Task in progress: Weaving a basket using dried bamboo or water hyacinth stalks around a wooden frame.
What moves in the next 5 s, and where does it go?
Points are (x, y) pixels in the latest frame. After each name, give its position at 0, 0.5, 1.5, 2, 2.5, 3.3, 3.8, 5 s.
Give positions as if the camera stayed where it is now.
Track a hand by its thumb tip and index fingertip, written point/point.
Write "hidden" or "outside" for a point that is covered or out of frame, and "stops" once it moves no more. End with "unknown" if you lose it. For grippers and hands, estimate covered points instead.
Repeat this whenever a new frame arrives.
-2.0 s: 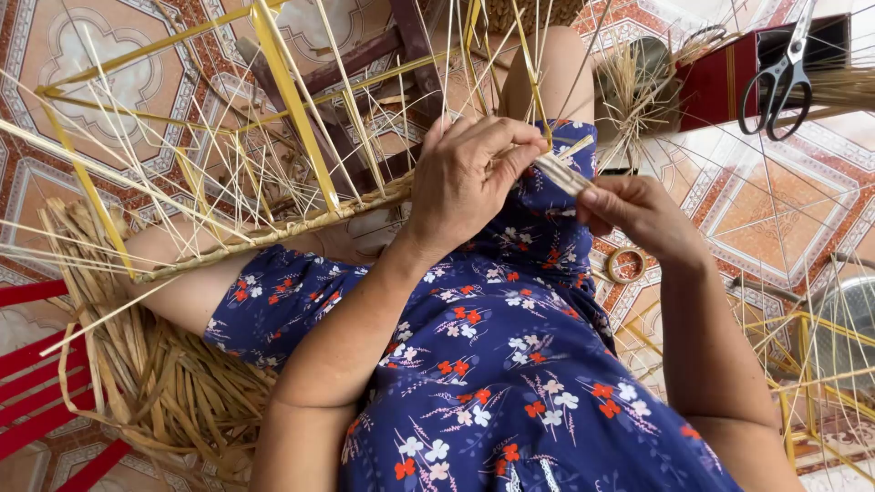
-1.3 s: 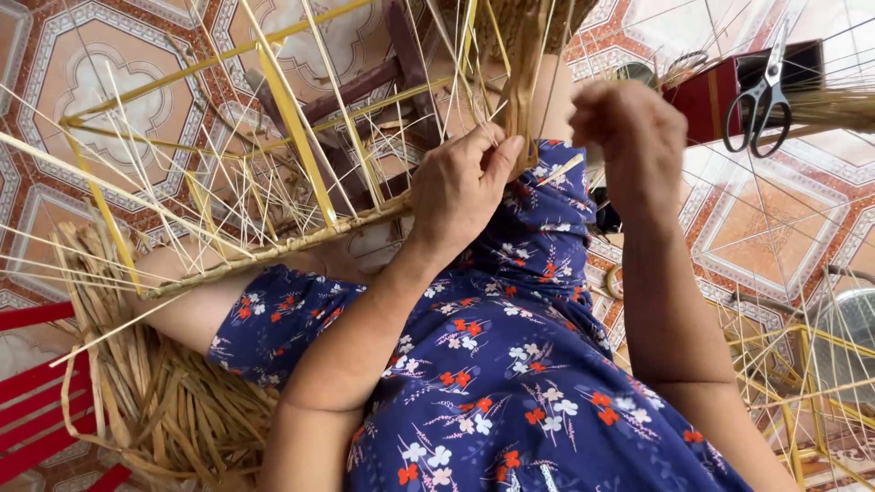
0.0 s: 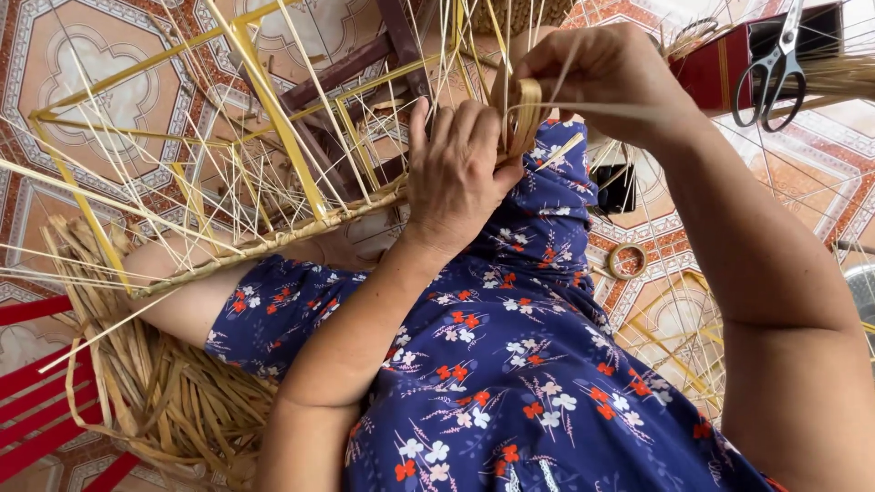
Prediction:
short water hyacinth weaving strand: (526, 112) (519, 113) (516, 131) (516, 127) (584, 158) (517, 125) (513, 115) (568, 134)
left hand: (523, 165)/(496, 120) (518, 157)/(496, 126) (517, 149)/(496, 134) (515, 143)/(494, 148) (519, 139)/(512, 147) (516, 134)/(498, 142) (523, 141)/(506, 134) (526, 165)/(521, 146)
right hand: (526, 88)/(519, 79) (519, 97)/(513, 84) (517, 126)/(488, 102) (526, 167)/(516, 183) (646, 169)/(636, 204) (575, 120)/(570, 123) (545, 139)/(542, 118) (580, 131)/(572, 124)

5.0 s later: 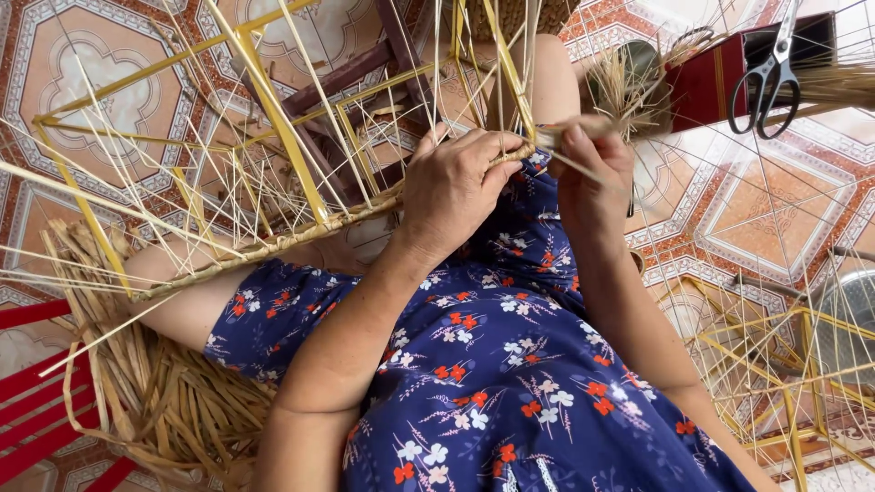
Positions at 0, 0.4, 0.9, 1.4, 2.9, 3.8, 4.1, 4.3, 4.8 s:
partly woven basket on a yellow frame: (308, 161) (315, 157) (310, 163) (301, 132) (276, 180) (285, 179) (279, 197) (248, 227) (317, 172)
short water hyacinth weaving strand: (563, 134) (591, 149) (572, 112) (530, 52) (435, 158) stops
left hand: (522, 164)/(517, 145) (495, 177)/(486, 134) (425, 163)/(411, 145) (411, 90)/(389, 67) (322, 177)/(253, 133) (314, 175)/(290, 169) (291, 196)/(262, 171) (34, 294)/(21, 281) (182, 233)/(181, 228)
right hand: (575, 132)/(567, 125) (566, 151)/(571, 125) (522, 94)/(531, 78) (482, 34)/outside (680, 39)/outside (326, 165)/(324, 134) (357, 125)/(346, 116) (523, 117)/(522, 110) (510, 87)/(514, 44)

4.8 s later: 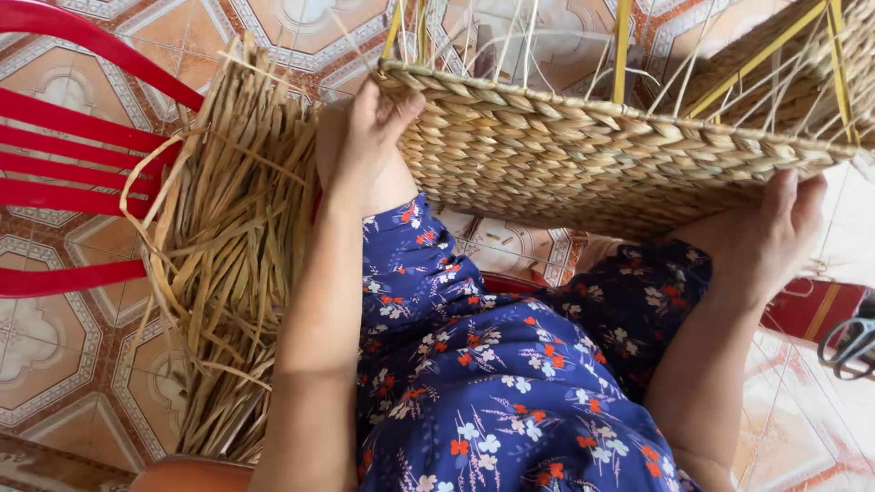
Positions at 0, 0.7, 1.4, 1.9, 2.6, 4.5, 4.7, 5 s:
partly woven basket on a yellow frame: (595, 123) (585, 96) (578, 129) (582, 135) (592, 138) (558, 133) stops
left hand: (422, 91)/(414, 87) outside (374, 147)/(396, 149) (373, 155)/(399, 147) (379, 133)/(379, 116) unknown
right hand: (789, 166)/(801, 141) outside/(871, 55) (796, 196)/(775, 193) (804, 210)/(756, 219) (810, 211)/(780, 199) (755, 204)/(733, 191) (745, 259)/(722, 249) (607, 241)/(599, 242)

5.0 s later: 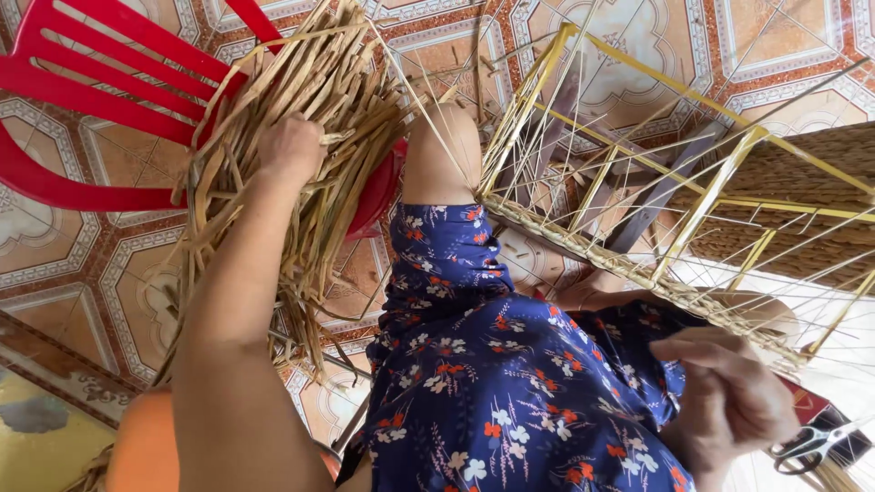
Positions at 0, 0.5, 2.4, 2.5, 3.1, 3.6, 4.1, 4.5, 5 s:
long dried water hyacinth stalks: (325, 138) (466, 146) hidden (592, 293) (513, 178) (500, 165) (496, 177) (504, 189) (499, 190)
left hand: (322, 150)/(311, 143) (507, 169)/(503, 157) (471, 183)/(472, 169) (492, 187)/(483, 158) (506, 194)/(498, 192) (478, 163)/(493, 157) (480, 151)/(483, 153) (418, 137)/(426, 137) (464, 169)/(461, 149)
right hand: (705, 357)/(692, 353) (487, 246)/(492, 202) unknown

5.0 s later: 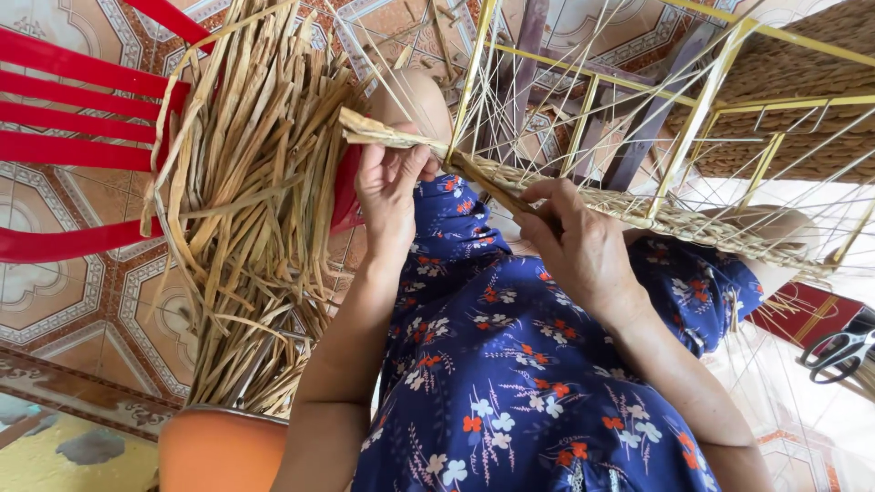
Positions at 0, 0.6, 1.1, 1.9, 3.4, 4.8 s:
long dried water hyacinth stalks: (462, 164) (453, 167) (528, 203) (450, 169) (479, 189) (482, 204)
left hand: (421, 149)/(413, 128) (407, 170)/(398, 160) (508, 194)/(525, 173) (381, 146)/(394, 136) (459, 174)/(457, 168) (477, 155)/(486, 149)
right hand: (523, 218)/(533, 193) (514, 242)/(515, 217) (536, 217)/(559, 186) (506, 244)/(519, 233) (517, 213)/(501, 177) (492, 273)/(503, 246)

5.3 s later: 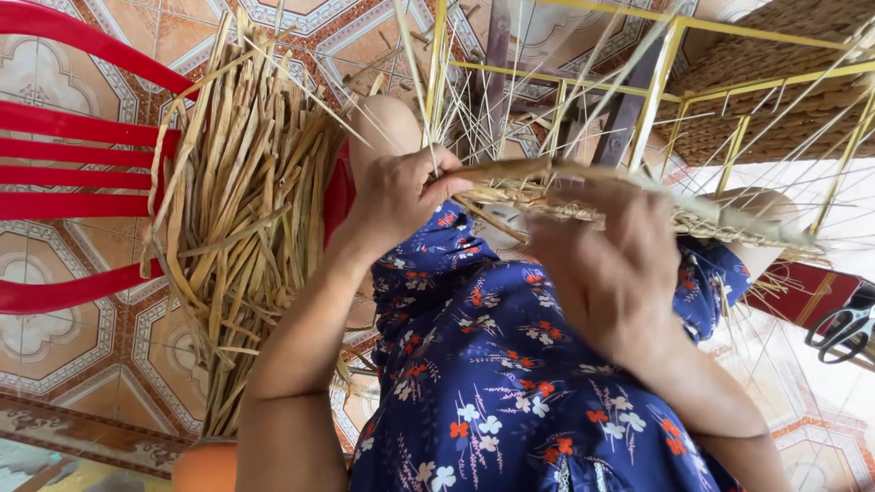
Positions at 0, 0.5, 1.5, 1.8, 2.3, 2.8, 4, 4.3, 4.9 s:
long dried water hyacinth stalks: (526, 171) (468, 226) (512, 204) (519, 201) (500, 202) (492, 220) (506, 233) (504, 227) (493, 236)
left hand: (462, 185)/(452, 176) (442, 177)/(443, 163) (464, 162)/(470, 166) (442, 172)/(433, 157) (471, 192)/(474, 178) (471, 194)/(468, 180) (491, 189)/(489, 184) (490, 206)/(502, 185) (489, 178)/(479, 180)
right hand: (530, 234)/(529, 207) (512, 173)/(512, 174) (536, 219)/(570, 227) (549, 226)/(572, 215) (499, 215)/(504, 204) (507, 206)/(499, 176) (533, 220)/(532, 179) (518, 198)/(529, 187) (511, 222)/(529, 226)

